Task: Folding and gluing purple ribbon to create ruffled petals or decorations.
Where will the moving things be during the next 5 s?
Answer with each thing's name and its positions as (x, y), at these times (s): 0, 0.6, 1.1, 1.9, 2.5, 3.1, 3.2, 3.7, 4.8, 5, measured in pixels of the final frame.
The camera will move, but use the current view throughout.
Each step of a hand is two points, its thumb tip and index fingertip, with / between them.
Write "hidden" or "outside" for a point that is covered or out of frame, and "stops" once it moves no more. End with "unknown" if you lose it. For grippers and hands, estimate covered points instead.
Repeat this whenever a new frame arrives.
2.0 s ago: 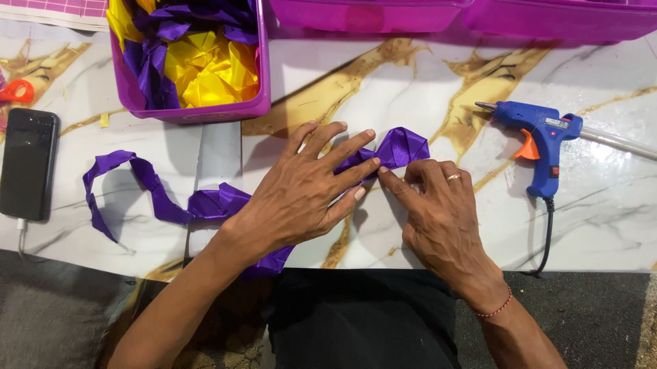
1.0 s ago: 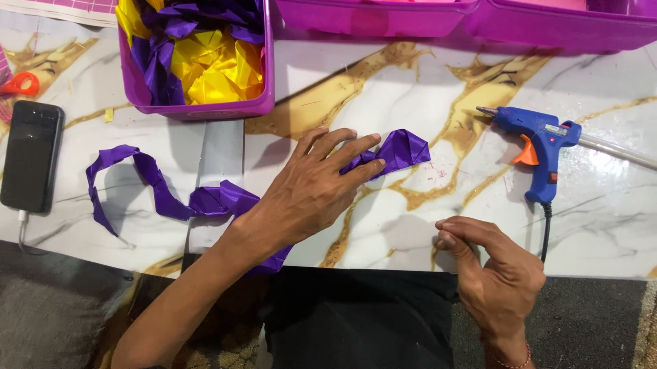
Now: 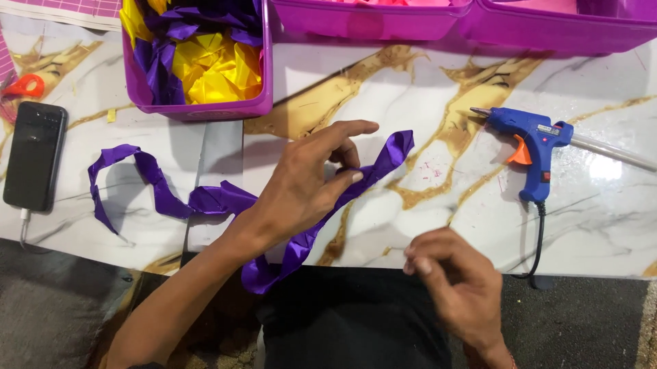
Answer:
long chain of purple ribbon petals: (261, 277) (264, 288) (243, 244) (252, 291) (249, 291) (247, 277) (249, 279) (250, 287) (253, 279) (253, 279)
blue hot glue gun: (532, 135) (532, 135) (532, 135) (532, 135) (532, 135) (532, 135) (532, 135) (532, 135) (462, 203) (454, 208)
left hand: (358, 175)/(376, 132) (360, 214)/(367, 161) (373, 229)/(372, 174) (331, 206)/(338, 164) (331, 220)/(360, 182) (331, 204)/(371, 188) (325, 202)/(367, 192) (321, 205)/(364, 189) (331, 202)/(366, 187) (333, 203)/(366, 188)
right hand: (417, 258)/(408, 255) (380, 216)/(383, 206) (376, 218)/(383, 208) (391, 196)/(396, 169) (382, 195)/(387, 165) (384, 177)/(385, 156) (396, 177)/(398, 156) (533, 163)/(558, 167) (453, 216)/(443, 218) (445, 220)/(451, 211)

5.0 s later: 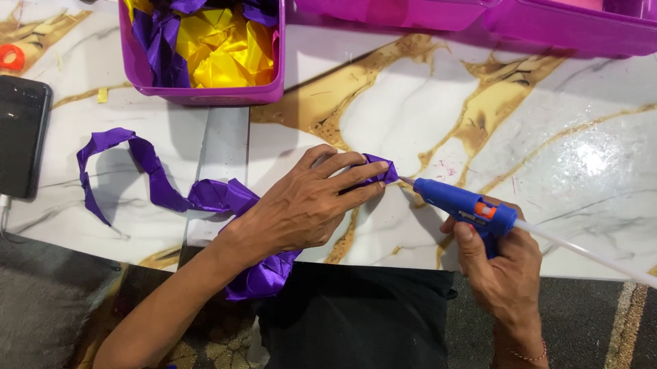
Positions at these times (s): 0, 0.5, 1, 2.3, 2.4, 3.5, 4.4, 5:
blue hot glue gun: (470, 209) (464, 211) (462, 210) (459, 207) (458, 208) (457, 195) (459, 213) (459, 198)
right hand: (462, 222)/(466, 212) (455, 227)/(470, 210) (453, 226)/(470, 207) (449, 227)/(466, 204) (449, 225)/(468, 203) (447, 212)/(464, 194) (449, 230)/(468, 210) (449, 215)/(468, 195)

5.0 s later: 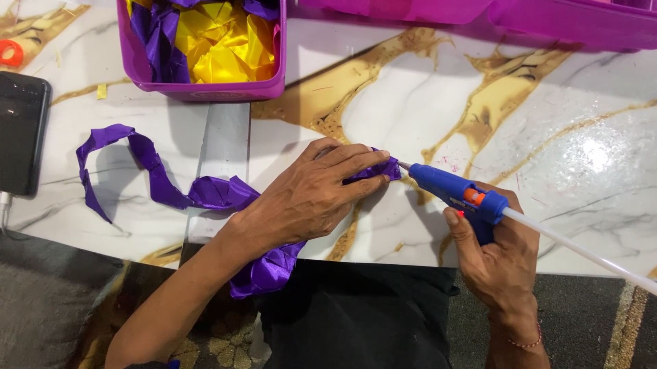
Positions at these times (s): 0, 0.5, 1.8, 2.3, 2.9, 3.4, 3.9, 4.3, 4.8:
blue hot glue gun: (462, 194) (459, 199) (457, 200) (458, 208) (457, 194) (462, 206) (457, 200) (452, 200) (459, 208)
right hand: (452, 211)/(471, 190) (448, 215)/(467, 192) (447, 218)/(465, 194) (448, 227)/(466, 207) (446, 213)/(466, 190) (451, 223)/(471, 202) (446, 219)/(466, 197) (444, 220)/(462, 195) (448, 227)/(466, 205)

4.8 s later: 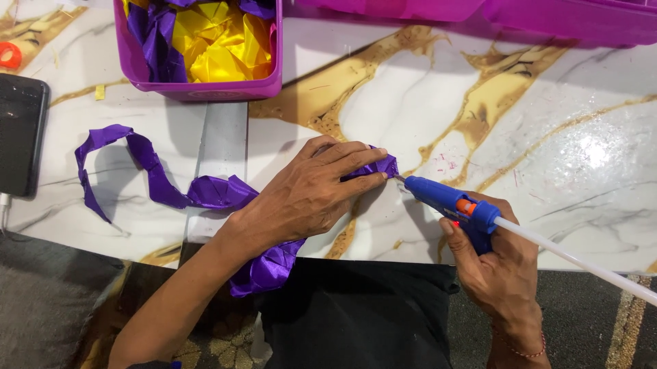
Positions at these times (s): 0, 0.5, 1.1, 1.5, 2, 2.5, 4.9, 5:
blue hot glue gun: (457, 205) (457, 204) (459, 203) (458, 193) (455, 195) (557, 168) (564, 128) (564, 128)
folded purple ribbon petal: hidden hidden hidden hidden hidden hidden (440, 10) (483, 63)
right hand: (446, 224)/(465, 202) (447, 222)/(465, 201) (449, 221)/(469, 200) (448, 211)/(467, 191) (446, 214)/(463, 192) (544, 196)/(549, 183) outside (507, 30)/(519, 30)

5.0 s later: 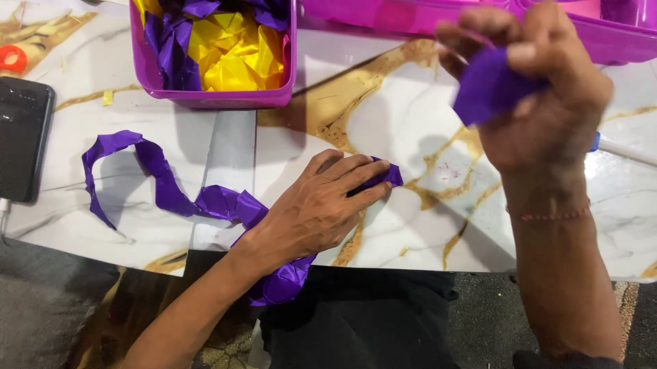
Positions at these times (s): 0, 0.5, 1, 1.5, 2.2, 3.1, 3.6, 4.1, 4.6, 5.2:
folded purple ribbon petal: (495, 84) (447, 230) (435, 228) (461, 198) (434, 171) (418, 166) (420, 166) stops
right hand: (517, 54)/(528, 54) (436, 149)/(436, 142) (460, 259)/(438, 229) (476, 191)/(462, 167) (429, 174)/(425, 138) (417, 167)/(424, 137) (414, 167)/(422, 136) (421, 167)/(423, 137) (433, 207)/(402, 173) (438, 189)/(401, 176)

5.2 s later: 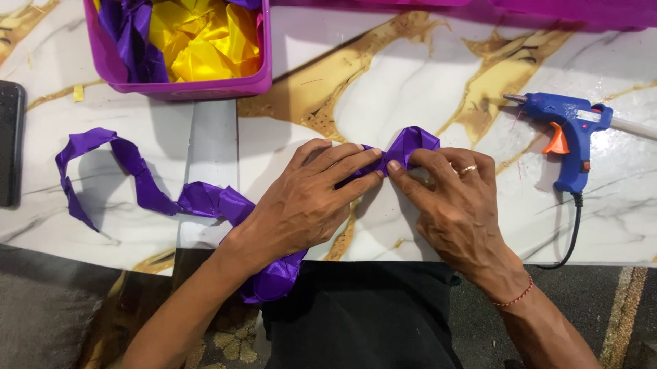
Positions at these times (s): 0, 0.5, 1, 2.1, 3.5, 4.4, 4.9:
folded purple ribbon petal: (412, 147) (413, 146) (414, 146) (415, 147) (418, 149) (423, 145) (435, 166)
left hand: (349, 195)/(377, 175) (356, 196)/(391, 162) (360, 192)/(388, 156) (362, 185)/(389, 159) (362, 177)/(399, 150) (375, 167)/(372, 167) (386, 186)/(381, 181)
right hand: (432, 176)/(391, 163) (436, 208)/(391, 163) (443, 197)/(395, 165) (430, 214)/(395, 173) (422, 205)/(398, 175) (444, 182)/(445, 171) (404, 199)/(411, 183)

